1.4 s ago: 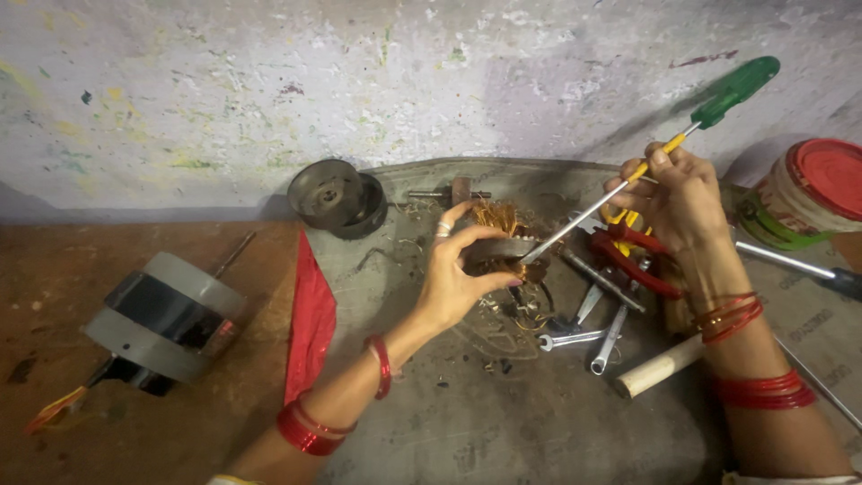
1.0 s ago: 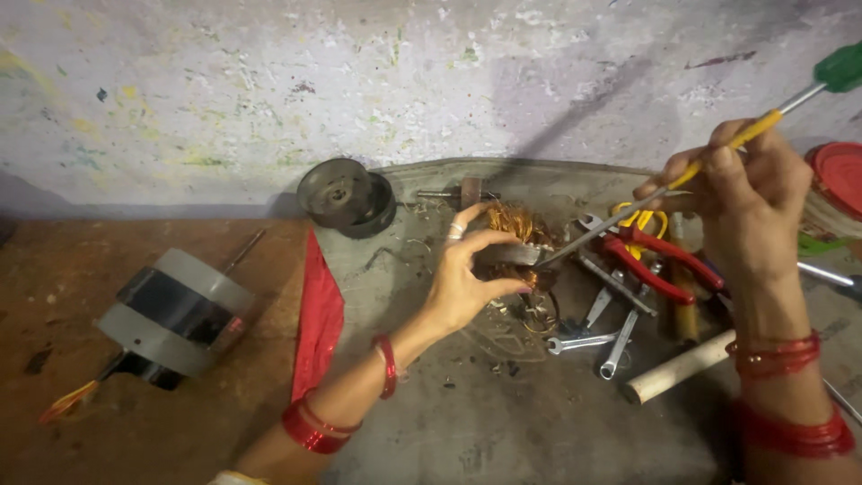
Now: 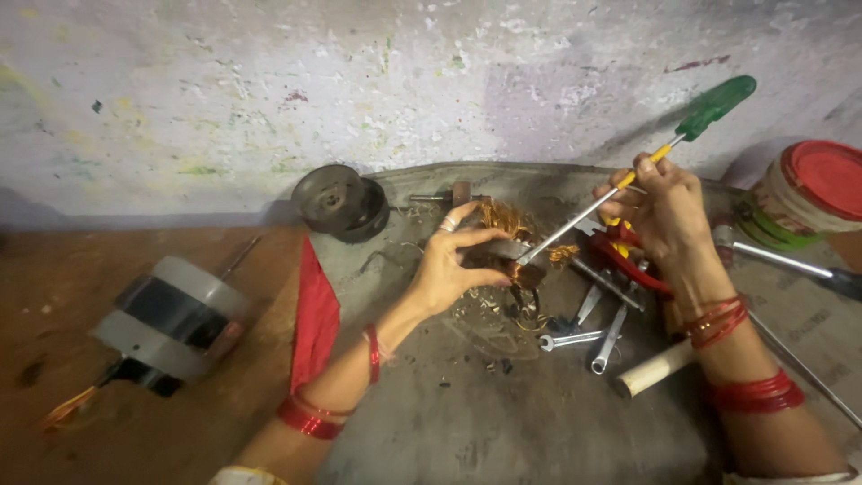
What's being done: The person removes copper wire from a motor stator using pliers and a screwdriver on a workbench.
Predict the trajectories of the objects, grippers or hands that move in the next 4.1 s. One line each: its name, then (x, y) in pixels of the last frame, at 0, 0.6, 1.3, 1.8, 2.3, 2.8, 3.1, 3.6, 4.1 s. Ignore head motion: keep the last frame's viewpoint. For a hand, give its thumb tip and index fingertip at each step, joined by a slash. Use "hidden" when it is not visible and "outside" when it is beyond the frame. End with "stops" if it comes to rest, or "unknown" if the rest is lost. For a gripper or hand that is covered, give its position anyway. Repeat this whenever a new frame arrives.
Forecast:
long green-handled screwdriver: (637, 171) (682, 165) (651, 154) (688, 162) (675, 155) (666, 151) (620, 171) (659, 160) (656, 154)
left hand: (505, 279)/(505, 233) (509, 285)/(509, 238) (507, 282)/(505, 233) (489, 279)/(490, 233) (540, 299)/(497, 207) (527, 293)/(500, 209) stops
right hand: (646, 159)/(634, 163) (686, 148)/(669, 161) (654, 149)/(643, 150) (698, 148)/(682, 156) (675, 149)/(668, 158) (662, 144)/(651, 151) (629, 157)/(616, 163) (664, 145)/(650, 153) (652, 146)/(643, 153)

